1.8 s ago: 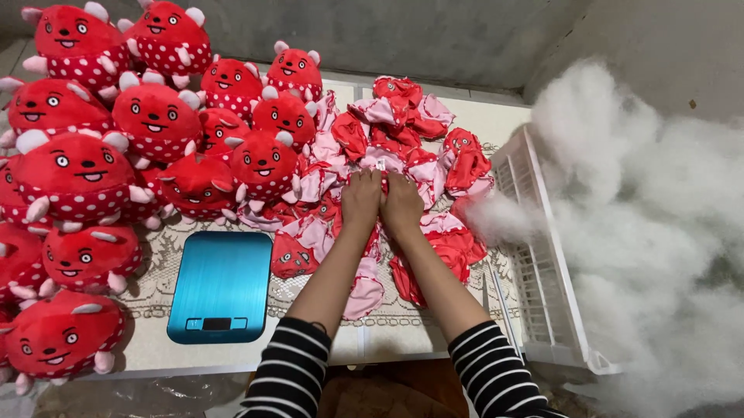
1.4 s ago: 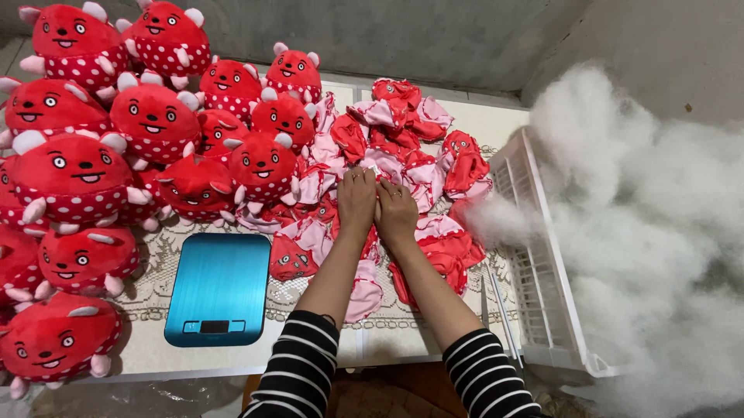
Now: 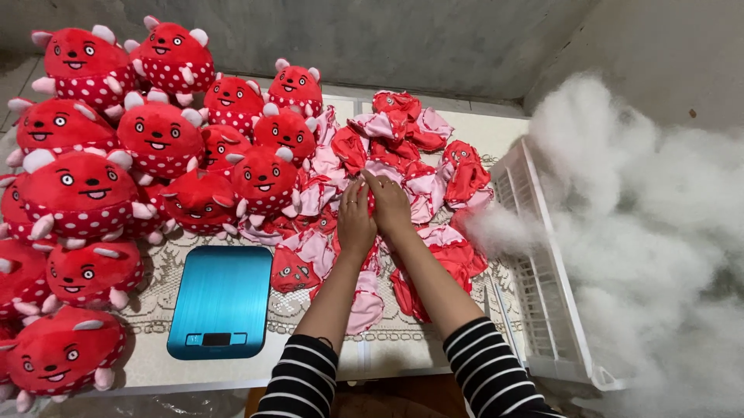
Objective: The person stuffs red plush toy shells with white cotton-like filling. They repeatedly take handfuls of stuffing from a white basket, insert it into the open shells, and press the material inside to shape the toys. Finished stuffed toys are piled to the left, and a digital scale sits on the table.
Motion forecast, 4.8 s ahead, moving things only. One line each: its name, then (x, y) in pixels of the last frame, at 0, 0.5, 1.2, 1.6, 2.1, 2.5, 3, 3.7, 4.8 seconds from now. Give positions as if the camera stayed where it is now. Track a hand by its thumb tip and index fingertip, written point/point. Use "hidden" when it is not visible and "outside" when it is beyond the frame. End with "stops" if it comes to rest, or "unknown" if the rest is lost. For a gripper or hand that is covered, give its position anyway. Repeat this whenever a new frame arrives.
left hand: (367, 209)/(367, 186) (359, 205)/(361, 183) (365, 212)/(362, 181) (368, 210)/(368, 184) (367, 208)/(365, 182) (365, 204)/(370, 185) (367, 190)/(372, 187) (372, 193)/(374, 180) (374, 199)/(376, 178)
right hand: (378, 197)/(361, 170) (370, 213)/(366, 178) (378, 210)/(367, 174) (376, 205)/(367, 175) (375, 212)/(367, 173) (372, 193)/(366, 173) (382, 197)/(376, 183) (385, 207)/(379, 192) (383, 207)/(378, 185)

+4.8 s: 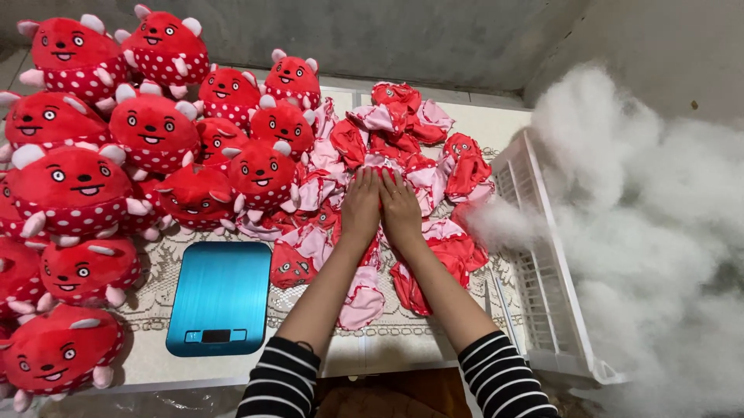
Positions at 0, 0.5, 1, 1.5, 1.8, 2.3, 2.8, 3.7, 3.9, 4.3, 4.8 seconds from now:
red polka-dot plush shell: (380, 186) (379, 189) (378, 190) (378, 193) (378, 194) (377, 196) (377, 201) (374, 199) (376, 200) (375, 198) (376, 204)
left hand: (374, 192)/(376, 171) (372, 201)/(377, 179) (367, 207)/(375, 184) (364, 218)/(371, 182) (366, 210)/(374, 195) (365, 210)/(374, 197) (367, 219)/(373, 195) (363, 209)/(372, 197) (368, 209)/(376, 200) (365, 210)/(375, 193) (373, 203)/(375, 200)
right hand: (383, 201)/(378, 178) (381, 200)/(377, 190) (380, 208)/(378, 197) (387, 208)/(387, 206) (388, 206)/(377, 190) (385, 208)/(377, 195) (384, 203)/(379, 202) (383, 202)/(375, 186) (388, 202)/(380, 195) stops

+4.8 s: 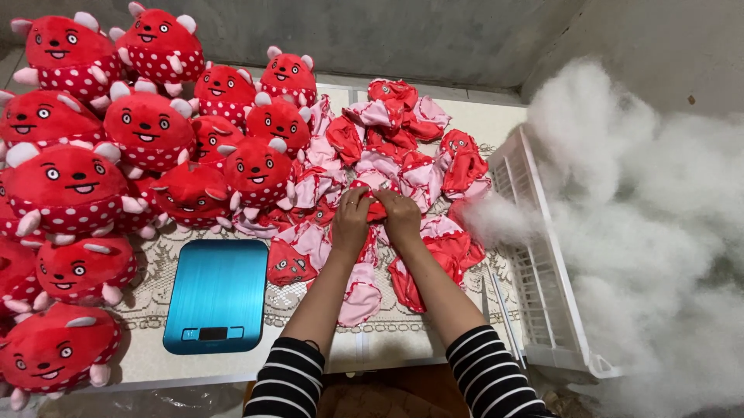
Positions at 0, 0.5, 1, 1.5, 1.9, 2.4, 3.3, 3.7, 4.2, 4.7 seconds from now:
small tuft of white stuffing: hidden hidden hidden hidden hidden (495, 215) (477, 213) (477, 209) (473, 202) (437, 180)
left hand: (369, 200)/(371, 197) (358, 210)/(369, 194) (362, 203)/(369, 191) (360, 203)/(370, 189) (362, 208)/(370, 186) (425, 195)/(428, 165) (470, 200)/(477, 193) (470, 199)/(476, 189) (458, 189)/(457, 190) (429, 164)/(428, 161)
right hand: (385, 198)/(375, 191) (374, 199)/(375, 195) (377, 201)/(374, 190) (381, 198)/(372, 191) (379, 197)/(373, 186) (431, 195)/(429, 167) (475, 229)/(491, 182) (485, 204)/(481, 201) (509, 209)/(505, 208) (497, 212)/(495, 211)

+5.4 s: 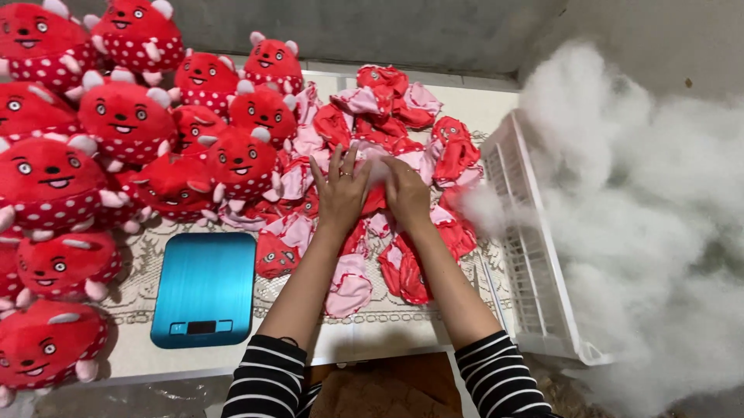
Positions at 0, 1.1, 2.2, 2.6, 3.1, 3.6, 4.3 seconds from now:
red polka-dot plush shell: (372, 195) (365, 187) (367, 181) (355, 179) (358, 182) (362, 179) (360, 186)
small tuft of white stuffing: (374, 170) (374, 190) (360, 196) hidden hidden hidden hidden
left hand: (369, 179)/(369, 164) (364, 214)/(366, 168) (346, 189)/(348, 170) (350, 191)/(356, 172) (349, 203)/(346, 168) (345, 198)/(352, 172) (345, 197)/(350, 169)
right hand: (389, 176)/(381, 158) (373, 202)/(377, 169) (365, 215)/(360, 200) (361, 161)/(357, 152) (362, 178)/(363, 163) (360, 188)/(360, 186) (366, 200)/(364, 169)

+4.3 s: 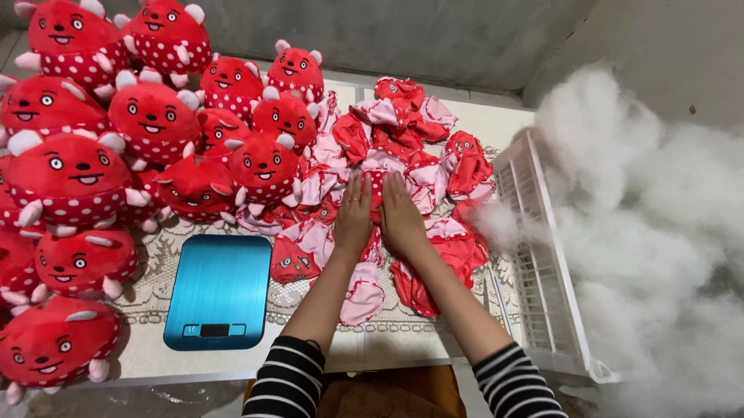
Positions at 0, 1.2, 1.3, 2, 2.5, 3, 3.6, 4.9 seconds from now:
right hand: (382, 208)/(382, 178) (387, 203)/(367, 182) (385, 199)/(366, 182) (383, 192)/(369, 169) (383, 199)/(370, 168) (389, 199)/(370, 165) (382, 186)/(370, 174) (383, 206)/(377, 200)

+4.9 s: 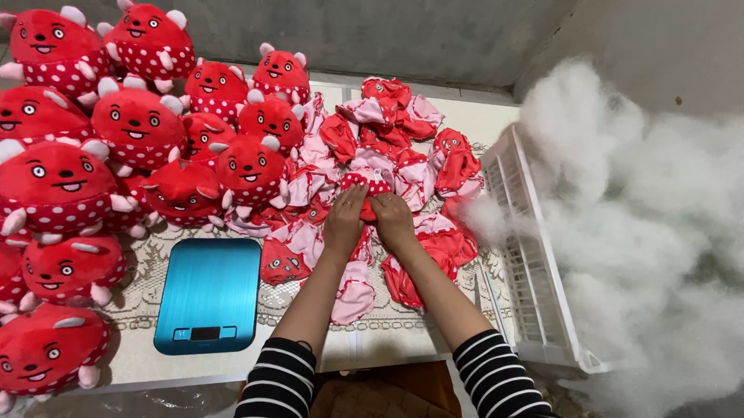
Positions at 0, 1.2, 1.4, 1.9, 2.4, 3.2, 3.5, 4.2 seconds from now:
left hand: (357, 213)/(368, 185) (364, 201)/(368, 185) (365, 202)/(371, 188) (357, 201)/(365, 188) (362, 201)/(369, 183) (359, 199)/(363, 200) (353, 201)/(362, 177) (353, 204)/(362, 186)
right hand: (375, 204)/(368, 198) (379, 201)/(370, 182) (384, 197)/(374, 190) (380, 206)/(371, 176) (379, 197)/(374, 194) (371, 199)/(363, 186) (371, 197)/(373, 200) (373, 198)/(365, 179)

